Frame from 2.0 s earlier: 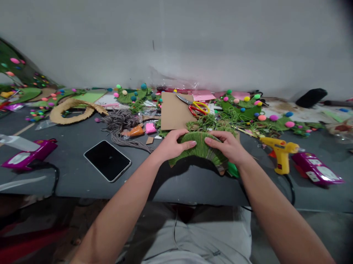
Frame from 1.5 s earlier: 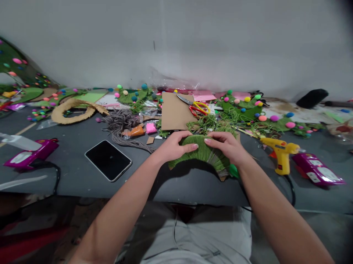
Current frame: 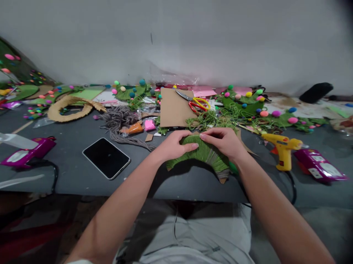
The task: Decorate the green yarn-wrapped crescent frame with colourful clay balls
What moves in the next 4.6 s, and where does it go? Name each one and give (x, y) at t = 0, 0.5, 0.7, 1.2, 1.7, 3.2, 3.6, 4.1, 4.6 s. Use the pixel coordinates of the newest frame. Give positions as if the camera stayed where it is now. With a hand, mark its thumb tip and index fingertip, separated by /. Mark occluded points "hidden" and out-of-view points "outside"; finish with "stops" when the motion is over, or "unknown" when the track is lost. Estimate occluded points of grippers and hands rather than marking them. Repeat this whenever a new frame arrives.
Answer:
green yarn-wrapped crescent frame: (199, 150) (198, 148) (198, 148) (198, 147) (194, 140) (196, 151) (196, 151) (195, 153) (186, 151)
left hand: (201, 146)/(196, 144) (200, 143)/(196, 142) (200, 143)/(196, 143) (200, 142)/(194, 142) (200, 134)/(192, 139) (196, 138)/(199, 138) (197, 138)/(199, 138) (196, 139)/(199, 139) (191, 133)/(189, 135)
right hand: (199, 137)/(200, 137) (204, 136)/(204, 134) (201, 136)/(202, 134) (199, 142)/(202, 137) (193, 148)/(198, 134) (201, 138)/(202, 139) stops

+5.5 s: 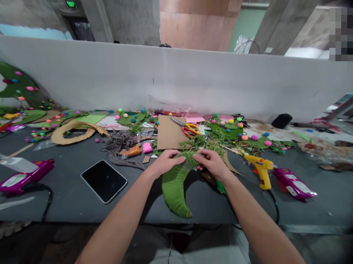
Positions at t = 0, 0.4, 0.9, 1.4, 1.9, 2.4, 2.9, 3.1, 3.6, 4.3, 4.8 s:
green yarn-wrapped crescent frame: (174, 183) (173, 186) (171, 186) (172, 184) (172, 186) (172, 187) (172, 190) (173, 192) (171, 194) (171, 181) (170, 160)
left hand: (189, 158)/(185, 163) (189, 158)/(185, 162) (190, 159)/(185, 163) (190, 158)/(185, 161) (190, 159)/(186, 161) (190, 160)/(187, 163) (193, 163)/(188, 165) (193, 164)/(188, 166) (195, 173)/(188, 176) (155, 153)/(155, 153) (168, 161)/(169, 153)
right hand: (191, 157)/(195, 160) (192, 153)/(197, 162) (193, 152)/(199, 163) (194, 150)/(200, 162) (195, 150)/(202, 163) (193, 152)/(202, 164) (192, 156)/(201, 167) (194, 156)/(197, 168) (192, 164)/(195, 172) (189, 159)/(191, 163) (192, 156)/(192, 156)

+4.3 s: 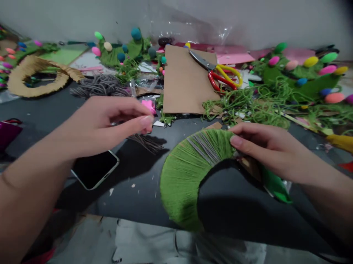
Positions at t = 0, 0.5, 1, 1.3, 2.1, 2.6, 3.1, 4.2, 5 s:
green yarn-wrapped crescent frame: (184, 169) (184, 134) (179, 164) (189, 182) (177, 185) stops
brown cardboard sheet: (189, 82) (189, 82) (189, 82) (189, 82) (189, 82) (185, 78) (195, 59) stops
red and yellow scissors: (217, 71) (217, 71) (217, 71) (217, 71) (217, 71) (217, 71) (229, 63) stops
small green yarn star: hidden hidden hidden hidden hidden (167, 119) (167, 119) (179, 115) (160, 103)
left hand: (153, 123)/(155, 122) (180, 138)/(183, 121) (174, 143)/(173, 146) (158, 133)/(158, 133) (154, 142)/(156, 142) (168, 161)/(166, 145) (157, 125)/(164, 121) (127, 105)/(141, 96) (137, 110)/(142, 96)
right hand: (227, 142)/(225, 145) (229, 132)/(224, 130) (230, 144)/(227, 144) (226, 140)/(216, 132) (200, 137)/(186, 130) (188, 108)/(184, 102) (198, 83)/(201, 87) (176, 119)/(168, 108) (158, 111)/(152, 94)

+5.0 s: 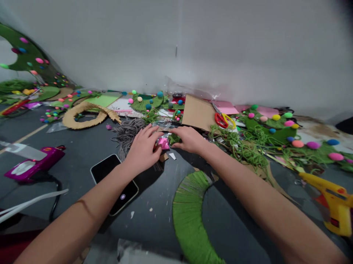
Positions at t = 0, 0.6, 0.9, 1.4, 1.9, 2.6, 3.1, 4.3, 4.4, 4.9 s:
small green yarn star: (174, 139) (180, 153) (187, 164) (196, 172) (184, 157) (184, 159) (185, 160) (184, 163) (183, 161) (188, 164)
small green yarn star: hidden hidden hidden hidden hidden hidden hidden (263, 188) (262, 169) (252, 141)
tangle of green yarn: (244, 149) (244, 149) (244, 149) (244, 149) (244, 149) (246, 145) (253, 146) (243, 137) stops
green plastic craft knife: (266, 212) (266, 212) (266, 212) (266, 212) (266, 212) (266, 212) (266, 212) (259, 164) (260, 152) (264, 156)
left hand: (159, 145)/(163, 135) (181, 151)/(179, 145) (186, 166)/(185, 153) (196, 171)/(197, 155) (185, 157)/(182, 149) (187, 158)/(183, 150) (188, 158)/(185, 149) (188, 163)/(183, 152) (189, 162)/(182, 152) (195, 161)/(189, 152)
right hand: (173, 146)/(169, 133) (181, 158)/(170, 142) (194, 173)/(184, 150) (205, 174)/(193, 162) (238, 160)/(232, 156) (244, 146)/(239, 147) (274, 126)/(272, 134) (264, 183)/(256, 181) (268, 166)/(262, 166) (248, 139)/(249, 142)

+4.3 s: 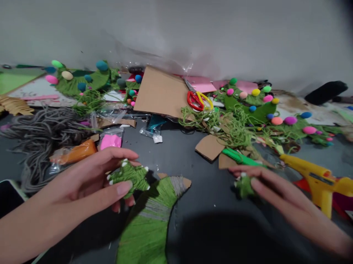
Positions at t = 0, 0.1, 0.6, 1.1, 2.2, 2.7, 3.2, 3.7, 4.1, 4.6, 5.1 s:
small green yarn star: (130, 178) (130, 176) (134, 181) (165, 180) (147, 172) (139, 165) (149, 162) (137, 159) (130, 161) stops
small green yarn star: (244, 186) (243, 162) (230, 127) (189, 167) hidden (180, 162) (173, 169) (175, 165) (178, 161) stops
green plastic craft knife: (240, 158) (242, 141) (246, 144) (250, 146) stops
left hand: (135, 179)/(133, 158) (135, 179)/(133, 157) (141, 179)/(142, 156) (182, 183)/(181, 168) (152, 179)/(154, 161) (150, 173)/(153, 150) (159, 171)/(155, 153) (149, 164)/(147, 154) (138, 163)/(140, 146) (137, 169)/(139, 147) (140, 169)/(140, 149)
right hand: (246, 182)/(236, 176) (251, 159)/(243, 158) (227, 124)/(228, 128) (196, 169)/(201, 162) (197, 163)/(191, 149) (186, 158)/(186, 153) (181, 173)/(173, 157) (171, 161)/(169, 157) (184, 161)/(180, 150) (143, 163)/(148, 162) (180, 129)/(185, 140)

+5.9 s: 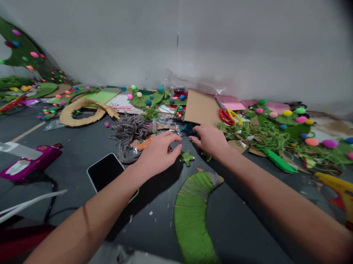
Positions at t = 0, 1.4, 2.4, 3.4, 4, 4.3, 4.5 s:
bag of teal clay: (189, 130) (219, 163) (212, 157) (216, 159) (216, 165) (214, 159) (211, 158)
left hand: (180, 145)/(181, 143) (223, 173)/(220, 171) (219, 165)/(214, 158) (224, 167)/(219, 158) (231, 179)/(220, 163) (227, 167)/(218, 162) (219, 161)/(215, 159)
right hand: (191, 137)/(194, 134) (237, 175)/(231, 160) (233, 174)/(232, 174) (239, 174)/(232, 166) (225, 185)/(223, 173) (224, 173)/(225, 169) (227, 167)/(228, 166)

